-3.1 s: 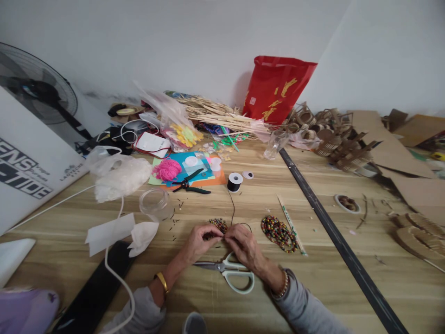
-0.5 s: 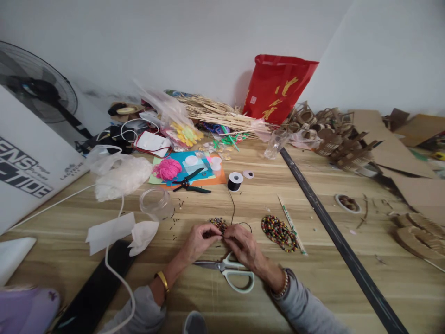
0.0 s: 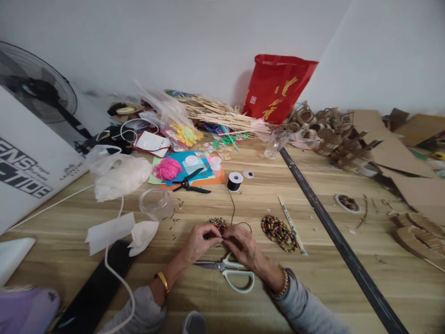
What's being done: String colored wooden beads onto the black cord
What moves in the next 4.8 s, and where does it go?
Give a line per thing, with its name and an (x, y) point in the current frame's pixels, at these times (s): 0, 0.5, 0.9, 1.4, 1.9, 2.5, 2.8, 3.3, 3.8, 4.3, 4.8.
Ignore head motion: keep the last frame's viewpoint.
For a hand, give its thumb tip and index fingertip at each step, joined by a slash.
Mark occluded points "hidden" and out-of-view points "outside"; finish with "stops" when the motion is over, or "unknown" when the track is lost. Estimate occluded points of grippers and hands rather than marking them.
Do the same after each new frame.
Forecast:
small wooden bead: (222, 238) (223, 239) (222, 236) (222, 237) (216, 229) (214, 228) (215, 229) (217, 232) (217, 226) (219, 228) (218, 229)
left hand: (222, 240)/(220, 241) (223, 238)/(222, 242) (222, 237)/(220, 240) (220, 238)/(220, 240) (217, 231)/(215, 230) (216, 231)/(214, 231) (216, 232)/(214, 232) (218, 235)/(217, 234) (216, 227)/(216, 226) (219, 229)/(218, 234) (217, 230)/(218, 235)
right hand: (225, 242)/(223, 240) (225, 242)/(224, 242) (230, 241)/(228, 238) (225, 241)/(224, 238) (228, 236)/(227, 237) (231, 235)/(230, 237) (235, 237)/(235, 240) (215, 240)/(218, 235) (220, 230)/(220, 233) stops

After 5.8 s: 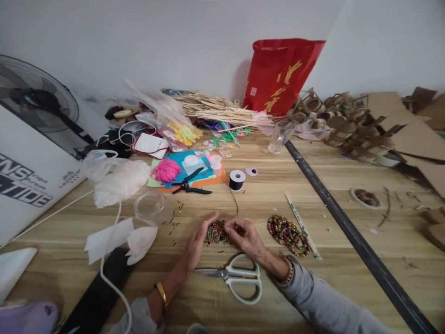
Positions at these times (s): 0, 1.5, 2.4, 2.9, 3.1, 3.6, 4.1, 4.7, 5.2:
small wooden bead: hidden hidden hidden (223, 247) (222, 244) (217, 238) stops
left hand: (206, 222)/(218, 216) (207, 261)/(209, 264) (207, 255)/(209, 260) (220, 246)/(222, 251) (219, 244)/(222, 247) (216, 241)/(216, 241) stops
right hand: (225, 228)/(226, 233) (228, 224)/(227, 229) (228, 224)/(227, 228) (228, 224)/(227, 228) (228, 225)/(227, 229) (226, 235)/(224, 240) (224, 238)/(222, 242) stops

